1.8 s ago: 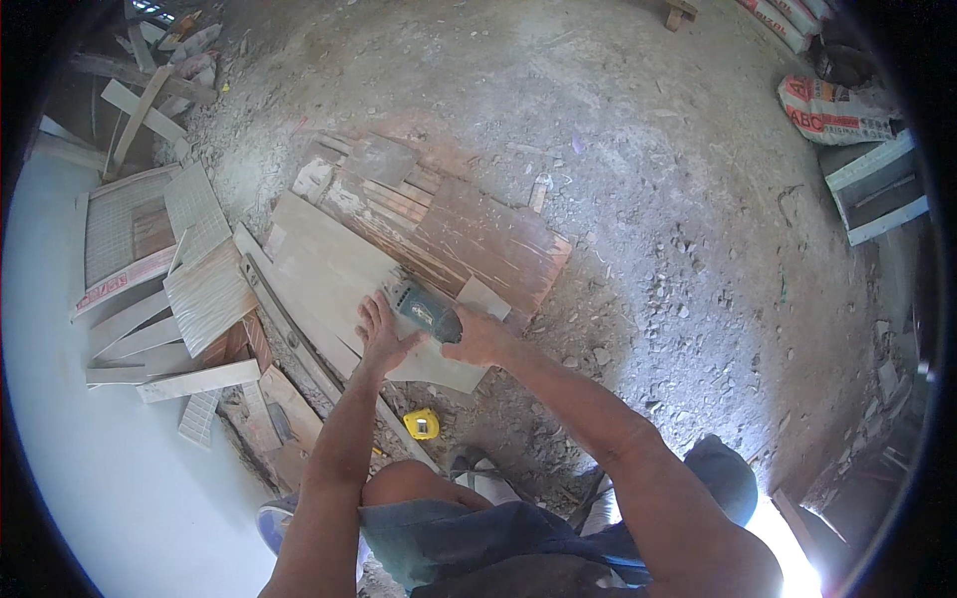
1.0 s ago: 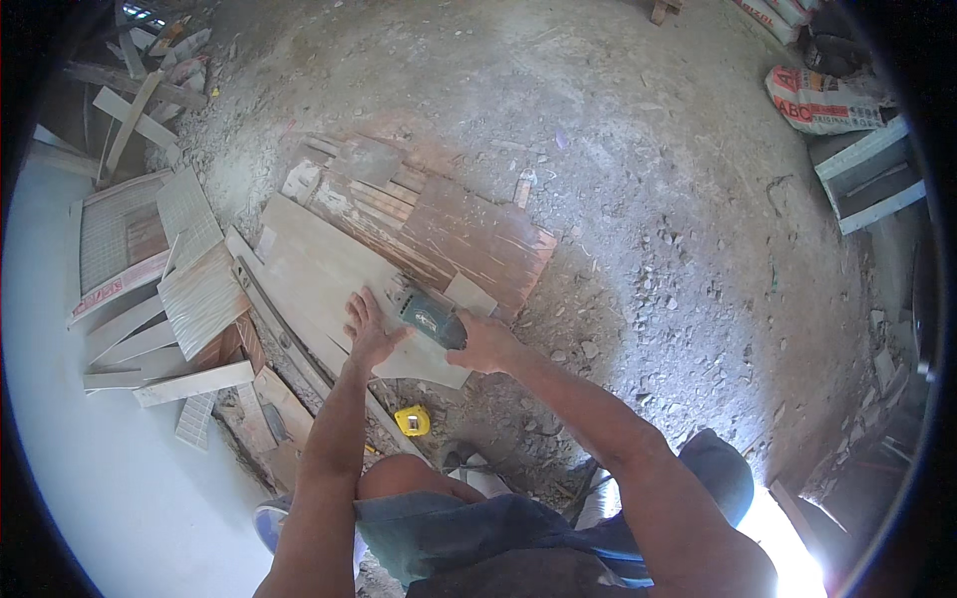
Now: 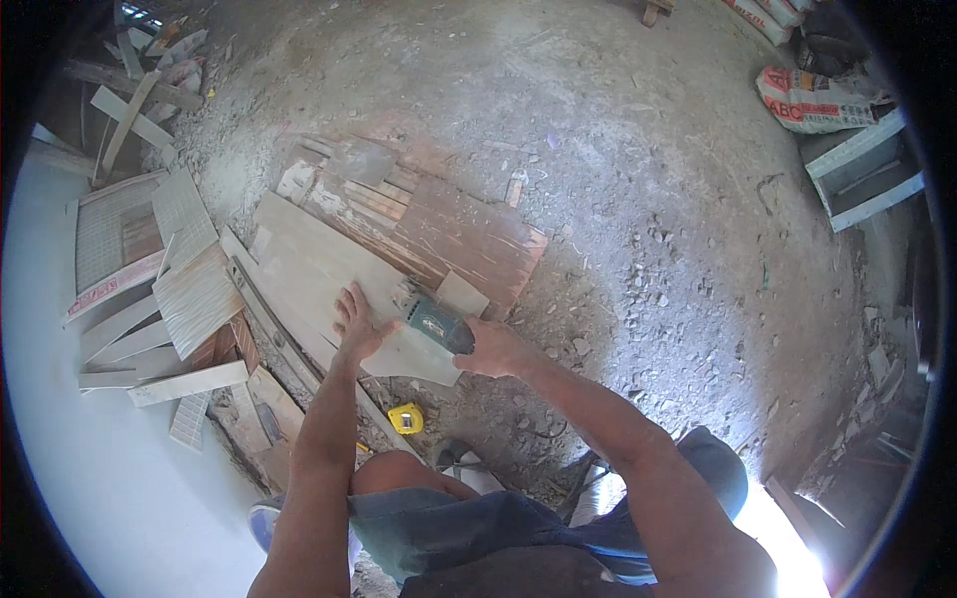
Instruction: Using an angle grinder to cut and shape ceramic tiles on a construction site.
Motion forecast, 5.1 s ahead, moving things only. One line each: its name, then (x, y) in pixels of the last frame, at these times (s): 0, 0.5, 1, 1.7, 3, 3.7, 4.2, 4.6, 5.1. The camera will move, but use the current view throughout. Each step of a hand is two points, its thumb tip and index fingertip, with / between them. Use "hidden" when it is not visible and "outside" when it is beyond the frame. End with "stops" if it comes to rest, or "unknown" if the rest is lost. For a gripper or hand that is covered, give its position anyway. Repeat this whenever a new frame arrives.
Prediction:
teal angle grinder: (437, 321) (433, 319) (455, 306) (572, 279) (586, 272) (586, 283) (563, 220) (558, 240) (549, 223)
long beige tile strip: (356, 269) (356, 269) (356, 269) (327, 268) (359, 285) (384, 330) (410, 310) (387, 320) (283, 380)
right hand: (460, 362)/(471, 324) (460, 362)/(471, 323) (472, 356)/(491, 319) (569, 331)/(580, 312) (583, 317)/(584, 303) (614, 329)/(608, 317) (596, 263)/(576, 269) (565, 266)/(547, 277) (558, 252)/(544, 261)

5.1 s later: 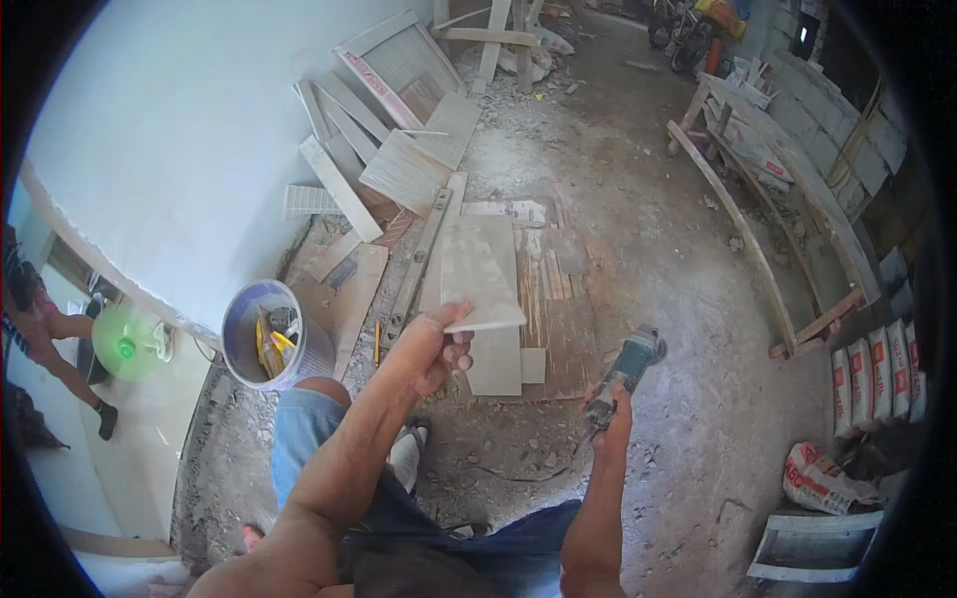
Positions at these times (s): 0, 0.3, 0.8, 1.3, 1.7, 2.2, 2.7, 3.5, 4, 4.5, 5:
long beige tile strip: (478, 277) (476, 263) (499, 290) (497, 313) (506, 318) (490, 312) (475, 303) (453, 190) (460, 232) (450, 225) (451, 229)
left hand: (468, 300)/(467, 314) (461, 280)/(460, 296) (496, 334)/(500, 339) (494, 381)/(498, 379) (494, 386)/(498, 388) (478, 389)/(479, 382) (456, 379)/(449, 366) (398, 162)/(396, 160) (480, 112)/(472, 113) (461, 110)/(461, 112) (451, 135)/(453, 128)
right hand: (618, 385)/(606, 384) (614, 382)/(603, 381) (622, 391)/(609, 389) (613, 406)/(602, 401) (609, 402)/(593, 402) (608, 402)/(598, 399) (604, 402)/(593, 399) (606, 399)/(594, 398) (608, 405)/(602, 400) (616, 399)/(603, 396) (612, 409)/(605, 404)

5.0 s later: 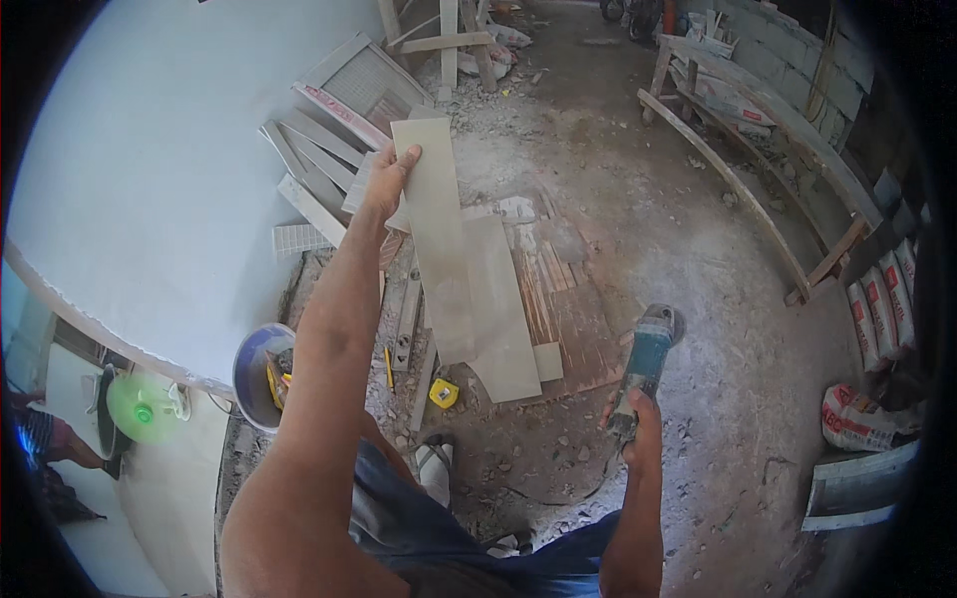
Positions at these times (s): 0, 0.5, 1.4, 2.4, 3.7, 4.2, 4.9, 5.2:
teal angle grinder: (644, 362) (654, 365) (696, 385) (648, 374) (571, 255) (510, 235) stops
long beige tile strip: (440, 239) (454, 240) (490, 325) (509, 305) (504, 277) (515, 264) stops
left hand: (418, 145)/(420, 138) (448, 180)/(444, 169) (539, 374)/(542, 369) (523, 376)/(528, 365) (505, 334)/(501, 282) (494, 337)/(487, 289) (489, 336)/(481, 284) (488, 330)/(481, 282)
right hand: (634, 391)/(627, 387) (641, 395)/(634, 390) (680, 406)/(666, 404) (627, 408)/(622, 407) (546, 283)/(566, 285) (503, 256)/(522, 254) stops

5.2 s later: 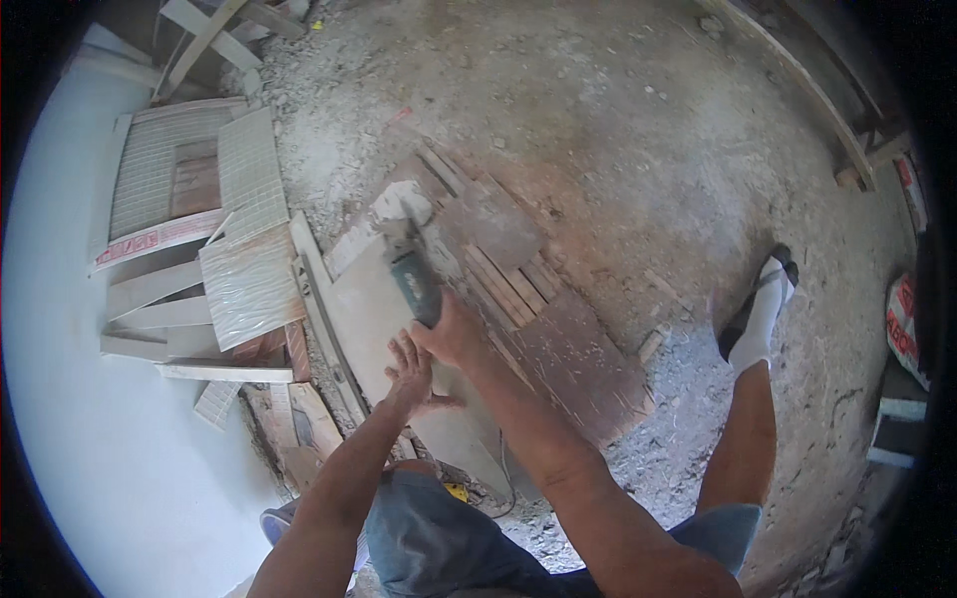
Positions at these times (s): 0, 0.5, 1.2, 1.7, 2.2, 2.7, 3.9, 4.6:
teal angle grinder: (411, 278) (438, 277) (441, 280) (409, 283) (392, 272) stops
small tile offcut: hidden (396, 234) (311, 230) (316, 251) stops
left hand: (461, 406)/(419, 336) (405, 244)/(391, 229) (335, 236)/(320, 242) (454, 383)/(417, 324) (446, 389)/(416, 328) stops
right hand: (415, 325)/(441, 288) (427, 324)/(460, 290) (428, 324)/(462, 291) (409, 324)/(437, 288) (397, 320)/(426, 290) stops

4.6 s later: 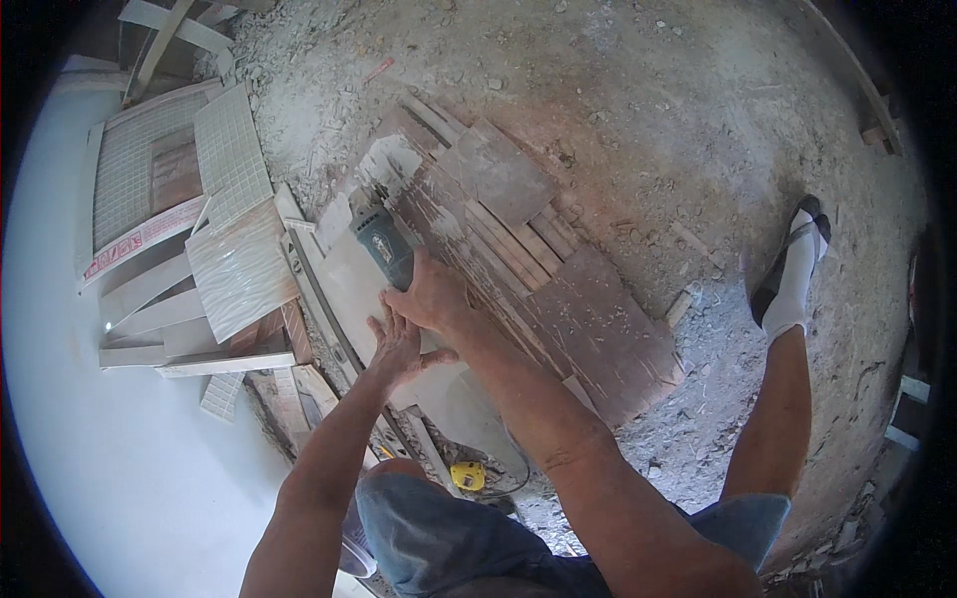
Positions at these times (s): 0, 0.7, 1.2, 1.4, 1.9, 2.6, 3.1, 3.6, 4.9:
teal angle grinder: (383, 242) (387, 247) (391, 254) (394, 257) (400, 263) (393, 254) (402, 265) (408, 274) (420, 287)
right hand: (397, 292)/(423, 252) (394, 295)/(427, 252) (397, 299)/(431, 262) (405, 303)/(434, 263) (411, 311)/(438, 272) (406, 305)/(434, 267) (415, 316)/(442, 274) (419, 324)/(448, 281) (430, 339)/(458, 297)

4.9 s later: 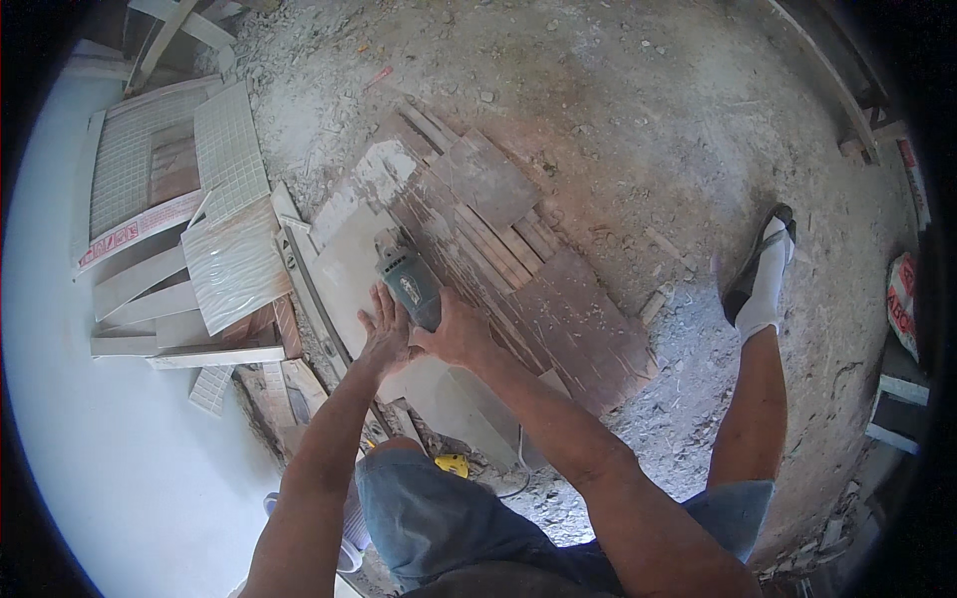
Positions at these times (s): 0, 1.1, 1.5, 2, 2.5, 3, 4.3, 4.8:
teal angle grinder: (410, 284) (420, 296) (423, 299) (427, 304) (432, 311) (451, 306) (461, 260) (380, 219)
long beige tile strip: (419, 335) (419, 335) (419, 335) (419, 335) (419, 335) (419, 335) (413, 293) (406, 295)
left hand: (428, 355)/(398, 290) (423, 353)/(397, 292) (428, 351)/(395, 296) (433, 350)/(400, 301) (437, 351)/(402, 286) (445, 349)/(406, 284) (425, 348)/(460, 303) (435, 340)/(394, 282)
right hand: (419, 333)/(445, 295) (430, 345)/(455, 299) (431, 348)/(457, 305) (436, 352)/(463, 310) (442, 359)/(468, 320) (455, 358)/(477, 317) (462, 312)/(481, 281) (388, 264)/(414, 226)

